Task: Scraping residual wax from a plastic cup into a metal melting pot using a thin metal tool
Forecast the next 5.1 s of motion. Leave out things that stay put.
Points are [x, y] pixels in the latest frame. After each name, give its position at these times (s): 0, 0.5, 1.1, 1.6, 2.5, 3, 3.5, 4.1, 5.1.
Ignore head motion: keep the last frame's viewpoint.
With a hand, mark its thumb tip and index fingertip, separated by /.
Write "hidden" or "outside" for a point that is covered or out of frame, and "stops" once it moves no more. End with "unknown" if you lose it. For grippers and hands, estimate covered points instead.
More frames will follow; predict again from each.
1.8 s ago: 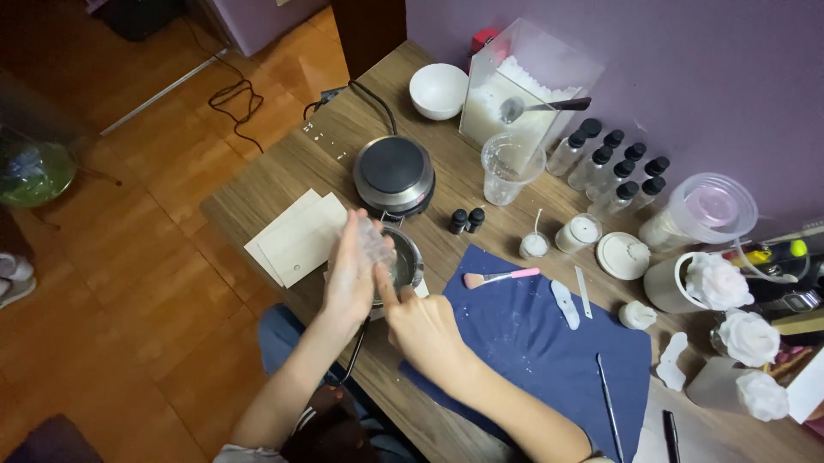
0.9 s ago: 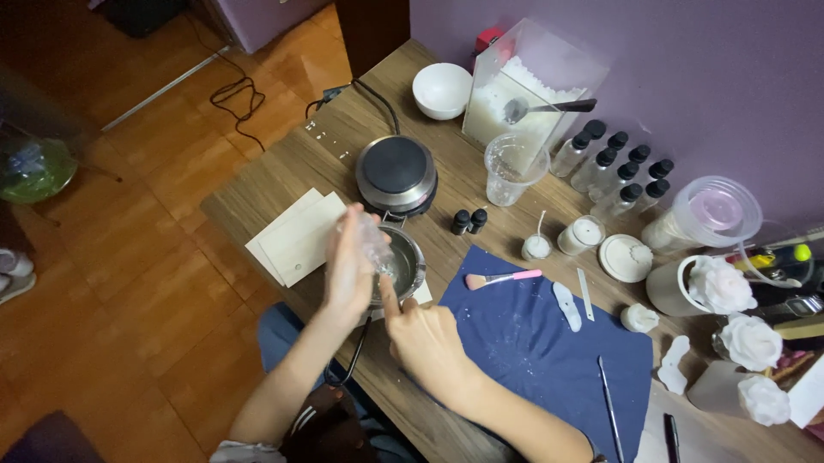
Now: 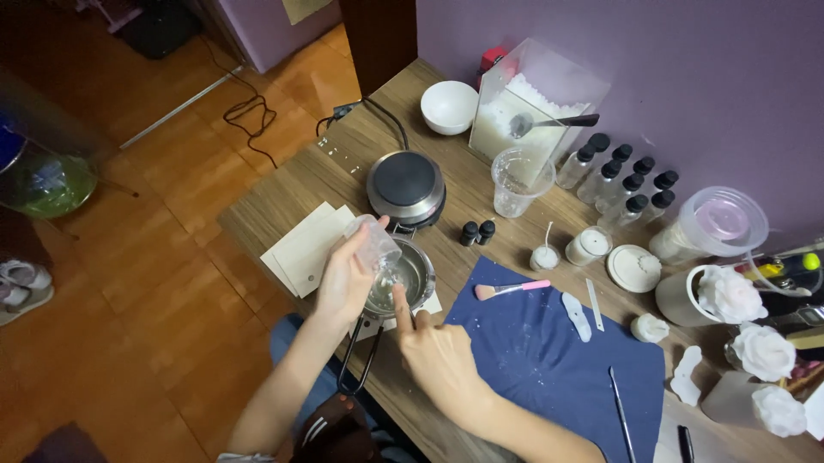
small clear plastic cup: [375, 244] [373, 262] [380, 254] [380, 259] [374, 250] [374, 244] [371, 245] [372, 249] [365, 250]
left hand: [368, 225]/[387, 217] [384, 236]/[383, 240] [377, 220]/[384, 230] [375, 222]/[388, 236] [373, 220]/[380, 225] [365, 213]/[379, 217] [358, 209]/[377, 217] [347, 209]/[377, 216] [335, 215]/[362, 217]
right hand: [425, 342]/[400, 286] [416, 339]/[390, 283] [425, 346]/[395, 289] [424, 335]/[392, 278] [439, 326]/[398, 290] [427, 326]/[411, 296] [425, 331]/[411, 294] [436, 340]/[394, 294] [424, 344]/[392, 292]

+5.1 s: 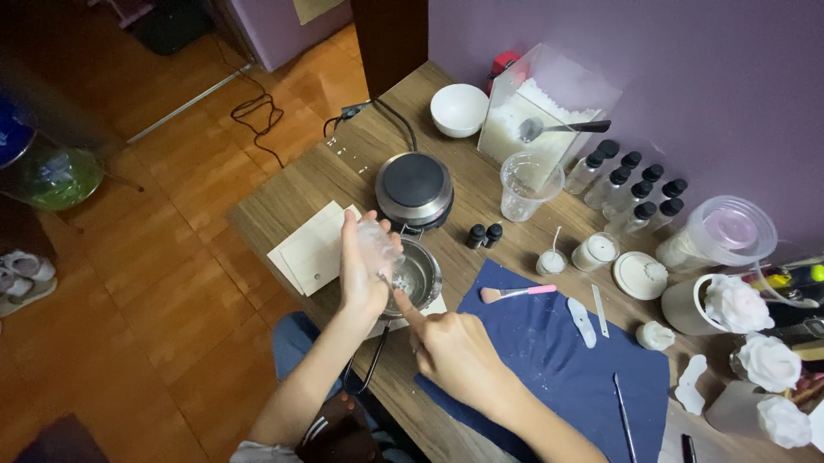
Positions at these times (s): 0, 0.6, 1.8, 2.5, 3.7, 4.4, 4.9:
small clear plastic cup: [375, 248] [392, 250] stops
thin metal scraping tool: [389, 284] [402, 279] [404, 272] [398, 275] [399, 275] [401, 274] [406, 270]
left hand: [347, 212]/[372, 215] [382, 227]/[394, 217] [386, 224]/[402, 226] [380, 227]/[396, 225] [386, 240]/[401, 232] [386, 234]/[401, 238] [378, 229]/[401, 230]
right hand: [430, 343]/[400, 291] [440, 341]/[409, 280] [436, 322]/[409, 269] [426, 322]/[400, 274] [428, 327]/[403, 272] [432, 323]/[409, 272] [437, 327]/[409, 271]

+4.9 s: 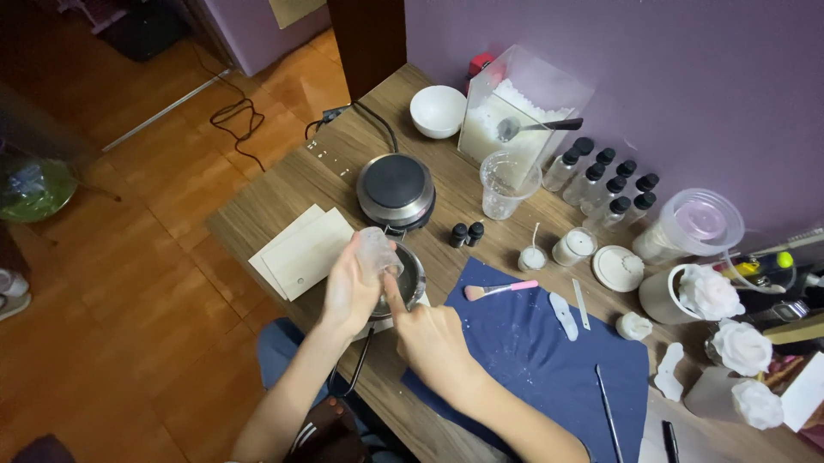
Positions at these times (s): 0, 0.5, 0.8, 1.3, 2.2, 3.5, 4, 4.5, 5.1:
small clear plastic cup: [376, 252] [357, 260] [371, 265] [358, 255] [365, 247] [365, 250] [370, 264] [361, 253] [360, 256]
thin metal scraping tool: [388, 273] [378, 293] [384, 292] [386, 295] [406, 291] [372, 284] [378, 284] [367, 285] [366, 283]
left hand: [358, 233]/[382, 233] [365, 240]/[367, 241] [374, 232]/[375, 238] [356, 221]/[360, 223] [361, 216]/[365, 219] [365, 230]/[372, 222] [372, 241]/[382, 234] [358, 231]/[368, 222] [359, 233]/[369, 226]
right hand: [421, 327]/[391, 274] [418, 356]/[387, 298] [421, 346]/[390, 291] [410, 334]/[390, 296] [449, 340]/[416, 294] [414, 349]/[381, 289] [403, 331]/[381, 283] [406, 344]/[374, 287] [398, 331]/[369, 287]

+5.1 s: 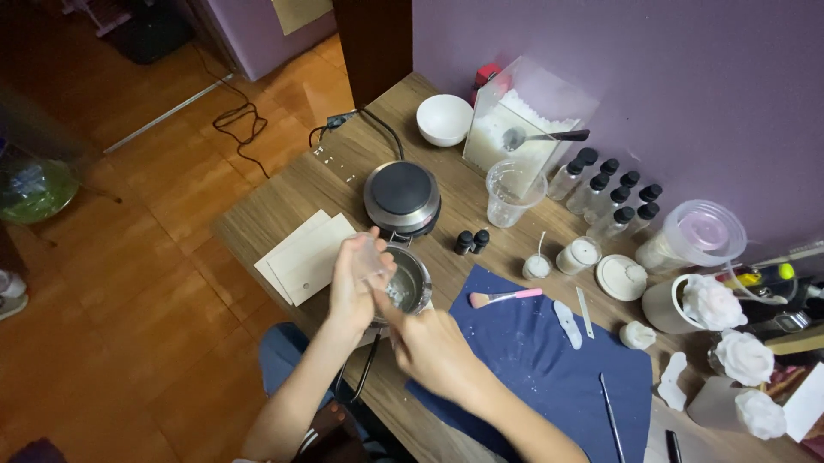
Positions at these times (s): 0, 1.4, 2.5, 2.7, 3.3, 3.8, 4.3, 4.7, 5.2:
small clear plastic cup: [367, 260] [379, 270] [379, 271] [372, 268] [367, 268] [374, 266] [354, 261] [369, 258] [356, 251]
left hand: [366, 237]/[376, 230] [383, 239]/[387, 244] [390, 251]/[390, 248] [381, 241]/[377, 241] [377, 242]/[374, 241] [382, 244]/[382, 244] [361, 233]/[360, 230] [380, 240]/[378, 233] [367, 227]/[364, 223]
right hand: [404, 335]/[376, 291] [410, 328]/[391, 278] [413, 332]/[390, 283] [417, 352]/[390, 296] [413, 351]/[380, 295] [408, 324]/[379, 280] [413, 353]/[379, 298] [414, 324]/[386, 276] [424, 345]/[393, 294]

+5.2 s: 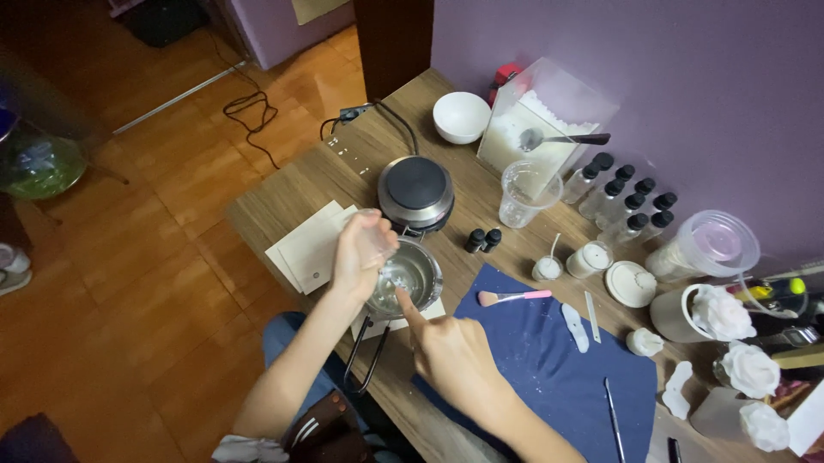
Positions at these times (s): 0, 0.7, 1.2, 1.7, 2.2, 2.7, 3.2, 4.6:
small clear plastic cup: [369, 243] [372, 248] [395, 264] [379, 260] [389, 261] [384, 261] [382, 258] [391, 261]
left hand: [382, 219]/[379, 216] [381, 220]/[377, 220] [401, 235]/[402, 238] [383, 228]/[381, 232] [396, 234]/[399, 239] [390, 236]/[391, 239] [385, 228]/[387, 231] [399, 233]/[395, 239]
right hand: [432, 340]/[404, 288] [420, 332]/[400, 290] [425, 319]/[402, 278] [424, 350]/[398, 292] [425, 330]/[400, 278] [421, 334]/[394, 276] [423, 345]/[395, 286] [432, 341]/[402, 283]

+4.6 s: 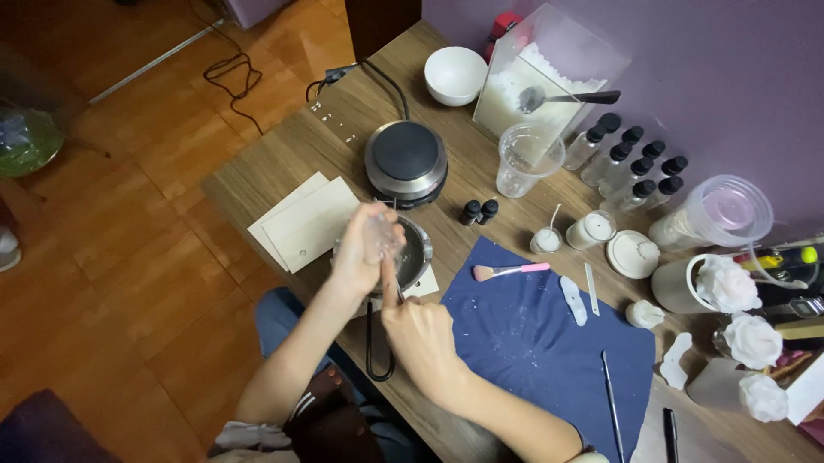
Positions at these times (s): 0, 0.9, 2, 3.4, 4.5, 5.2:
small clear plastic cup: [379, 237] [368, 222] [389, 244] [377, 228] [352, 226] [339, 249]
thin metal scraping tool: [386, 256] [383, 261] [390, 265] [392, 250] [387, 265] [416, 254]
left hand: [386, 206]/[383, 213] [362, 199]/[377, 191] [397, 219]/[398, 222] [368, 209]/[381, 203] [292, 215]/[351, 185] [325, 232]/[349, 212]
right hand: [424, 318]/[391, 260] [426, 324]/[391, 266] [414, 305]/[396, 262] [405, 280]/[393, 256] [392, 269]/[368, 244] [441, 276]/[421, 253]

